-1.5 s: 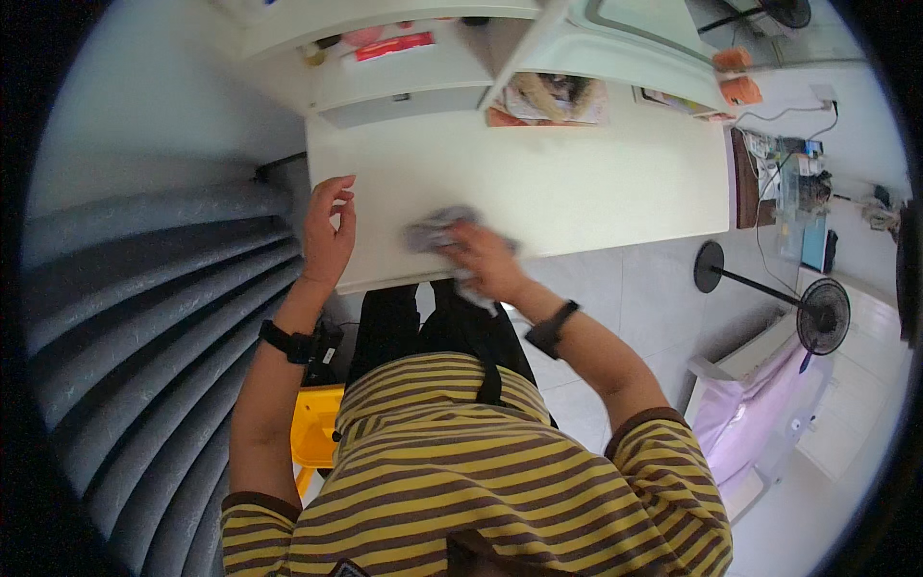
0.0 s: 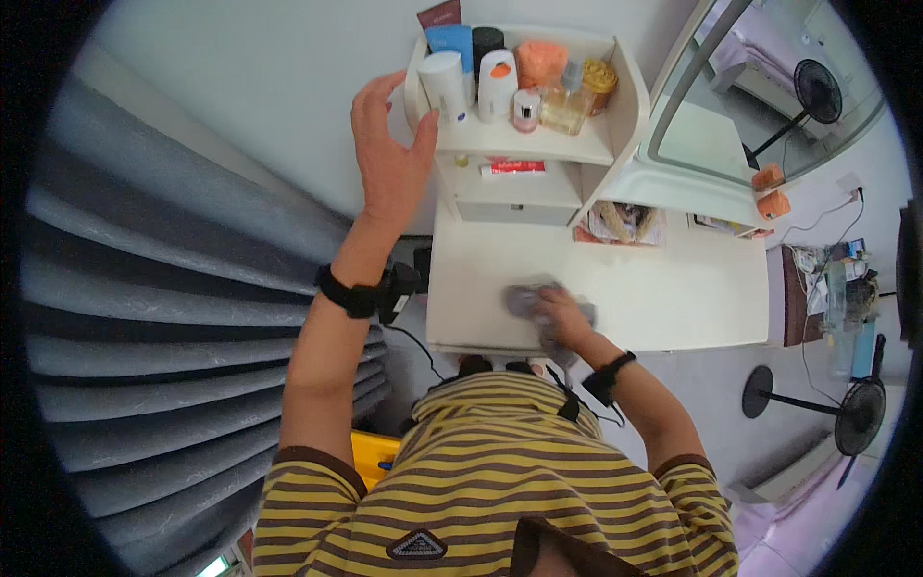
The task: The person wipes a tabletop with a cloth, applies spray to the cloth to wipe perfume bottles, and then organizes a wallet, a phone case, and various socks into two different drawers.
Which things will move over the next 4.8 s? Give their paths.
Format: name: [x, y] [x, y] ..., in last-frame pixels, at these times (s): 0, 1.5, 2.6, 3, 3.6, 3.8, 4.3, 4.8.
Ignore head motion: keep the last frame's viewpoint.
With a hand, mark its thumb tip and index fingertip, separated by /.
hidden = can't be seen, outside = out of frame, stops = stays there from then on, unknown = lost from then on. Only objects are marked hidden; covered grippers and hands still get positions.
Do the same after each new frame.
grey cleaning cloth: [548, 310] [486, 203] [529, 217] [563, 283] [565, 276] [561, 282] stops
red tube with white cap: [515, 167] [494, 297] [501, 295] [501, 295] [501, 295] [501, 295] [507, 290] [521, 292]
left hand: [426, 116]/[402, 84] [476, 301]/[478, 288] [467, 254]/[464, 241] [488, 246]/[485, 235] [489, 237]/[488, 238] [486, 234]/[487, 236] [471, 234]/[477, 238] [485, 252]/[491, 260]
right hand: [553, 326]/[539, 312] [505, 210]/[488, 196] [560, 220]/[545, 206] [598, 294]/[588, 282] [587, 301]/[583, 282] [546, 309]/[541, 288] [519, 302]/[518, 286] [526, 305]/[524, 290]

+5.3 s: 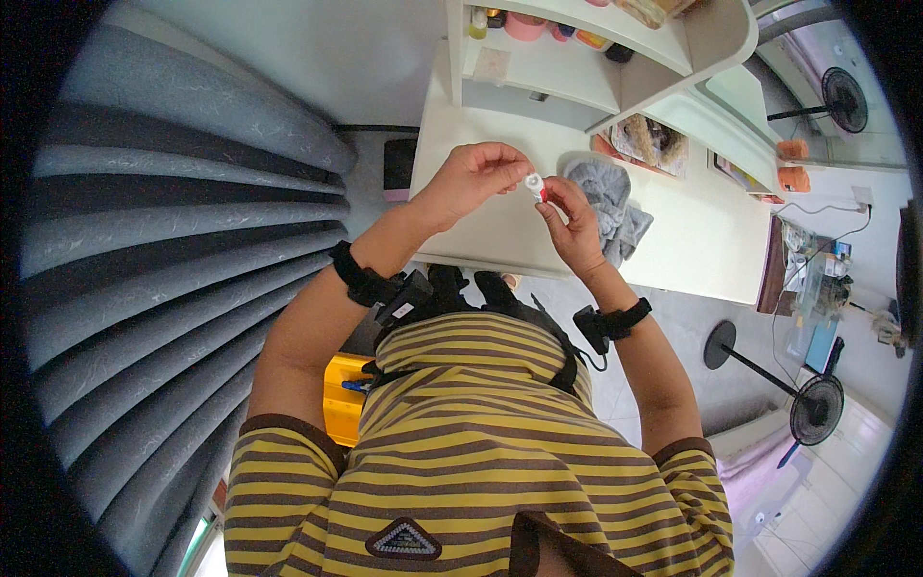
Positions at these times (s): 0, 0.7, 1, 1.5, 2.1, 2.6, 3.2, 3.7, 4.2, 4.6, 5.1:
red tube with white cap: [539, 190] [548, 163] [555, 81] [564, 66] stops
small clear plastic bag: [492, 65] [492, 65] [492, 65] [491, 63] [490, 61] [501, 81] [544, 127] [572, 163] [592, 167] [595, 173] [601, 175]
left hand: [524, 169]/[530, 172] [503, 136]/[504, 135] [481, 86]/[484, 87] [465, 92]/[472, 92] [459, 97]/[466, 101] [460, 93]/[468, 91] [519, 123]/[527, 125] [545, 157]/[552, 155] [554, 181]/[558, 181] [548, 183]/[553, 184] [559, 177]/[563, 180]
right hand: [539, 206]/[541, 184] [551, 184]/[557, 165] [573, 105]/[578, 87] [499, 88]/[500, 67] [501, 82]/[500, 67] [531, 78]/[523, 85] [568, 134]/[555, 127] [577, 167]/[572, 160] [575, 175]/[570, 164] [582, 175]/[572, 170] [585, 179]/[577, 178]

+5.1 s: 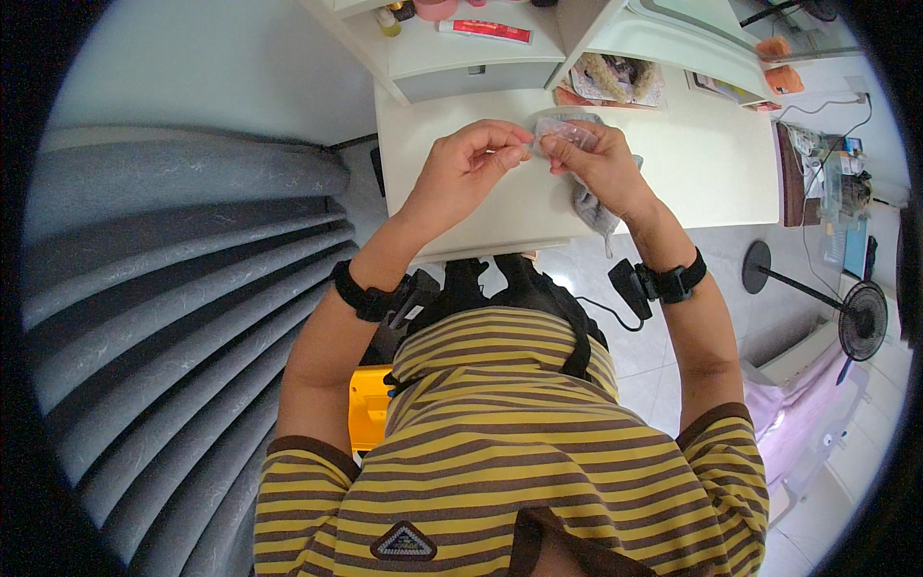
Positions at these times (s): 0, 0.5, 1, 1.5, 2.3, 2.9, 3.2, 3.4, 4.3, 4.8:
red tube with white cap: [489, 30] [489, 30] [489, 30] [489, 30] [489, 30] [489, 30] [489, 30] [489, 30] [515, 36] [506, 36]
small clear plastic bag: [560, 136] [551, 140] [534, 143] [524, 150] [529, 157] [495, 127] [437, 50] [425, 50] hidden hidden
left hand: [514, 151]/[521, 153] [526, 154]/[528, 148] [514, 152]/[514, 151] [503, 153]/[502, 152] [508, 162]/[510, 160] [461, 136]/[463, 132] [404, 125]/[410, 125] [397, 115]/[406, 118] [468, 3]/[465, 15] [460, 2]/outside
right hand: [546, 143]/[539, 144] [539, 159]/[538, 152] [547, 146]/[542, 147] [551, 147]/[539, 147] [547, 158]/[540, 158] [518, 115]/[515, 117] [440, 52]/[441, 53] [436, 52]/[439, 37] [531, 48]/[536, 40] [525, 51]/[530, 41]

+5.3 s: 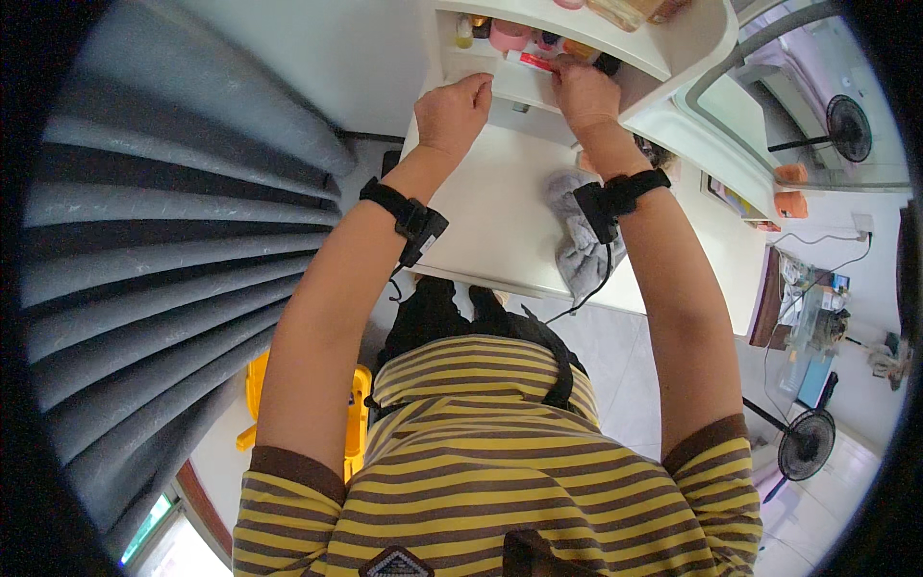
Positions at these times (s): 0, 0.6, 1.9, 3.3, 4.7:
grey cleaning cloth: [580, 231] [575, 213] [589, 228] [607, 228] [610, 224]
left hand: [488, 86]/[481, 78] [424, 161]/[431, 141] [410, 160]/[414, 127] [497, 54]/[517, 41] [504, 57]/[497, 48]
right hand: [554, 78]/[554, 70] [581, 253]/[571, 221] [583, 260]/[601, 250] [595, 257]/[604, 231] [593, 253]/[604, 230]

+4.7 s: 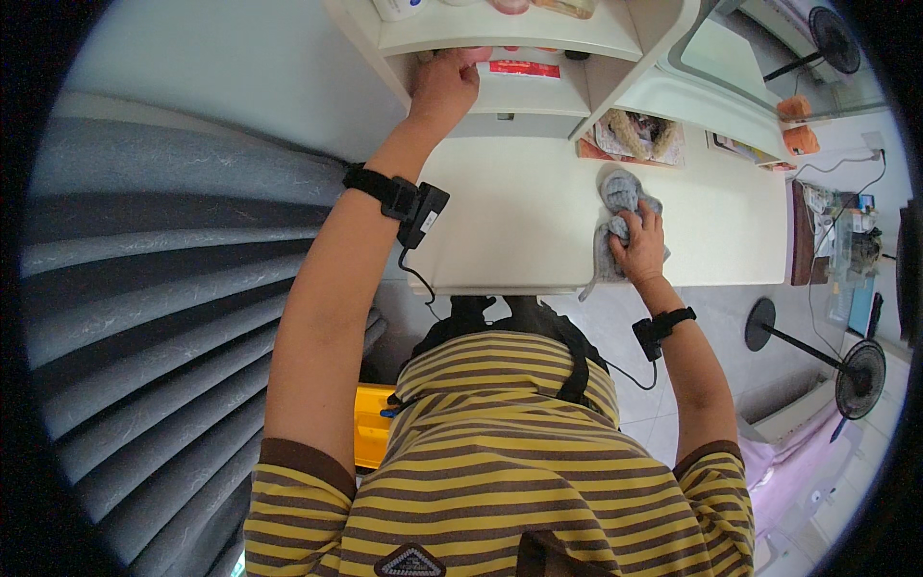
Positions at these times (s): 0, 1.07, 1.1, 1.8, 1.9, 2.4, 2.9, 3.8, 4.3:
grey cleaning cloth: [623, 213] [624, 214] [623, 214] [577, 191] [585, 187] [628, 194] [672, 197] [688, 239] [690, 191]
glass perfume spray bottle: outside outside outside outside outside outside outside [755, 176] [689, 110]
left hand: [475, 69]/[466, 61] [491, 68]/[478, 45] [489, 67]/[476, 44] [459, 25]/outside outside outside outside [745, 181]/[776, 30] [696, 86]/[675, 77]
right hand: [615, 239]/[622, 213] [618, 238]/[625, 212] [618, 237]/[625, 212] [580, 201]/[577, 160] [589, 194]/[586, 149] [629, 203]/[635, 162] [683, 202]/[696, 160] [719, 193]/[660, 149] [725, 156]/[704, 139]

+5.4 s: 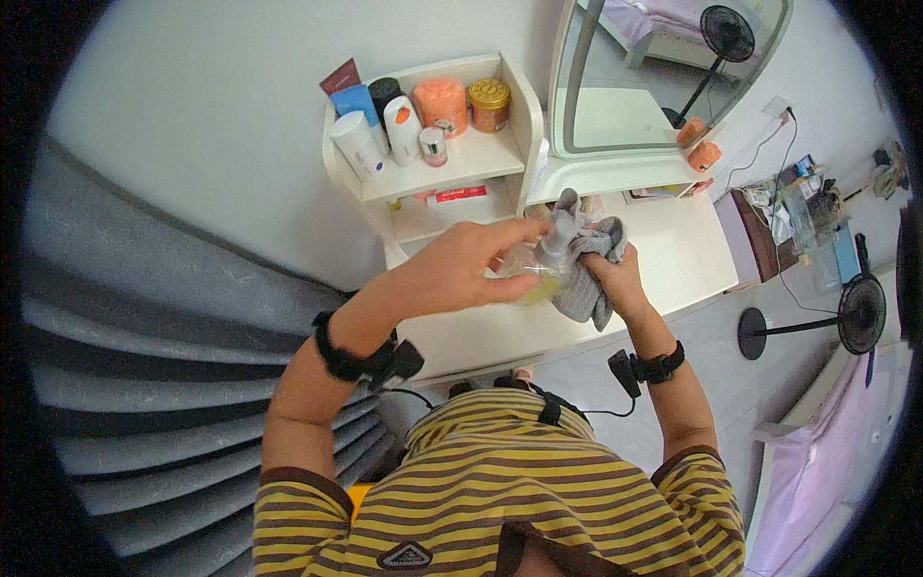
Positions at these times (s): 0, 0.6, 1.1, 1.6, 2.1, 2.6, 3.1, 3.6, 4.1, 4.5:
grey cleaning cloth: [586, 263] [546, 266] [534, 283] [577, 270] [582, 290] [583, 292] [594, 289] [589, 285] [616, 268] [659, 265]
glass perfume spray bottle: [537, 267] [497, 300] [497, 316] [485, 304] [458, 317] [442, 311] [428, 291] [419, 303] [435, 306] [448, 313]
left hand: [519, 284]/[537, 236] [516, 282]/[520, 270] [517, 299]/[512, 289] [488, 275]/[497, 247] [463, 278]/[486, 237] [448, 266]/[479, 234] [426, 249]/[442, 226] [418, 259]/[437, 235] [436, 263]/[449, 241] [455, 271]/[465, 247]
right hand: [585, 255]/[583, 235] [546, 252]/[540, 236] [524, 271]/[534, 260] [589, 235]/[583, 241] [597, 253]/[590, 267] [600, 254]/[590, 267] [611, 252]/[601, 264] [608, 251]/[599, 262] [653, 244]/[637, 248] [704, 257]/[684, 249]

